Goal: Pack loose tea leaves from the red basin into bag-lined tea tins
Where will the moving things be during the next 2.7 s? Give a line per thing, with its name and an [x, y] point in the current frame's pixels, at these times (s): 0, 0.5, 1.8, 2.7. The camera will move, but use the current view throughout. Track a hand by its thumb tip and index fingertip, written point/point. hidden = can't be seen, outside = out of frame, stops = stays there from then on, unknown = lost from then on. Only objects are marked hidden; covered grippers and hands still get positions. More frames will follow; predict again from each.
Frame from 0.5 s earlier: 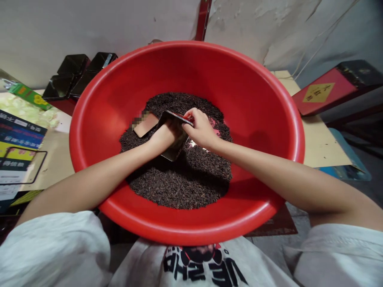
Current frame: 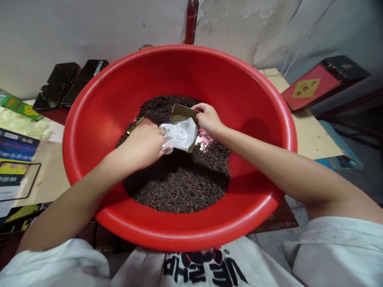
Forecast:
red and black tea tin: [184, 124] [181, 118] [175, 141] [176, 136]
clear plastic liner bag: [180, 134] [176, 132] [177, 125] [176, 123]
left hand: [169, 148]/[160, 147] [163, 156]/[167, 144] [160, 106]/[161, 118] [156, 116]/[156, 118]
right hand: [196, 118]/[190, 113] [177, 132]/[186, 117] [194, 108]/[190, 111] [182, 111]/[195, 106]

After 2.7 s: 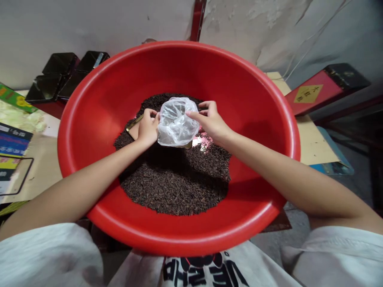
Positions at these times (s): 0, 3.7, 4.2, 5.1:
red and black tea tin: [177, 136] [190, 148] [189, 141] [176, 135]
clear plastic liner bag: [178, 122] hidden hidden [199, 131]
left hand: [158, 114]/[157, 116] [176, 164]/[195, 126] [175, 159]/[189, 117] [163, 153]/[176, 119]

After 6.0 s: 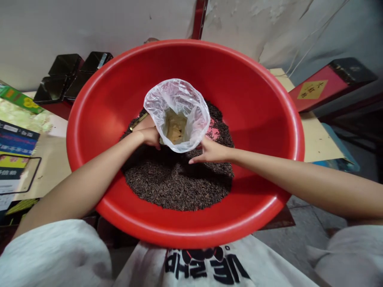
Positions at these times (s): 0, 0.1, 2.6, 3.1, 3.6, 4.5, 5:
red and black tea tin: [181, 131] [183, 130] hidden hidden [177, 112] [178, 118] [179, 122]
clear plastic liner bag: [191, 112] [195, 110] hidden hidden [195, 111] [193, 118] [192, 122]
handful of dark tea leaves: hidden hidden hidden hidden hidden [203, 139] [206, 107]

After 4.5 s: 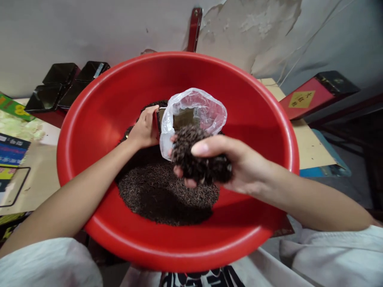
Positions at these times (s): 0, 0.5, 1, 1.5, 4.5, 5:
red and black tea tin: [175, 128] [175, 130] [172, 120] [169, 110] [176, 125] hidden
clear plastic liner bag: [189, 128] [188, 131] [179, 111] [170, 91] [190, 122] hidden
handful of dark tea leaves: [199, 157] [202, 118] hidden hidden hidden hidden
right hand: [186, 148]/[175, 149] [185, 119]/[189, 106] [187, 113]/[187, 110] [166, 173]/[172, 154] [180, 106]/[185, 95] [180, 99]/[175, 92]

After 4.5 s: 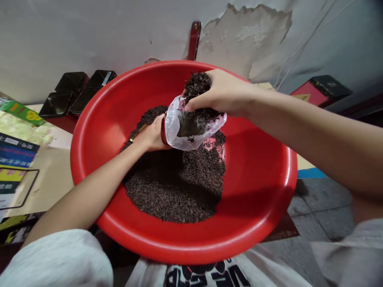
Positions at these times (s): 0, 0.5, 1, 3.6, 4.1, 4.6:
clear plastic liner bag: [193, 124] hidden hidden [186, 122] [189, 118] [192, 115]
handful of dark tea leaves: hidden hidden hidden [220, 124] [213, 115] hidden
right hand: [185, 109]/[189, 100] [184, 103]/[180, 97] [194, 177]/[198, 163] [213, 108]/[201, 116] [195, 109]/[199, 102] [212, 100]/[212, 102]

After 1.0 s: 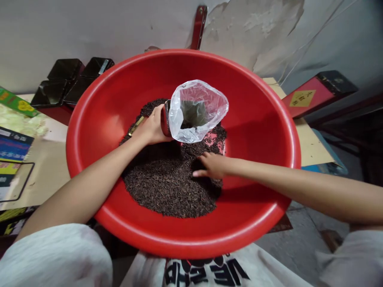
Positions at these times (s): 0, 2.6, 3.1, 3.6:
clear plastic liner bag: hidden [188, 116] [191, 112] [193, 109]
handful of dark tea leaves: hidden [226, 117] [217, 108] hidden
right hand: [194, 173]/[199, 159] [218, 100]/[206, 108] [200, 101]/[203, 94] [218, 91]/[218, 93]

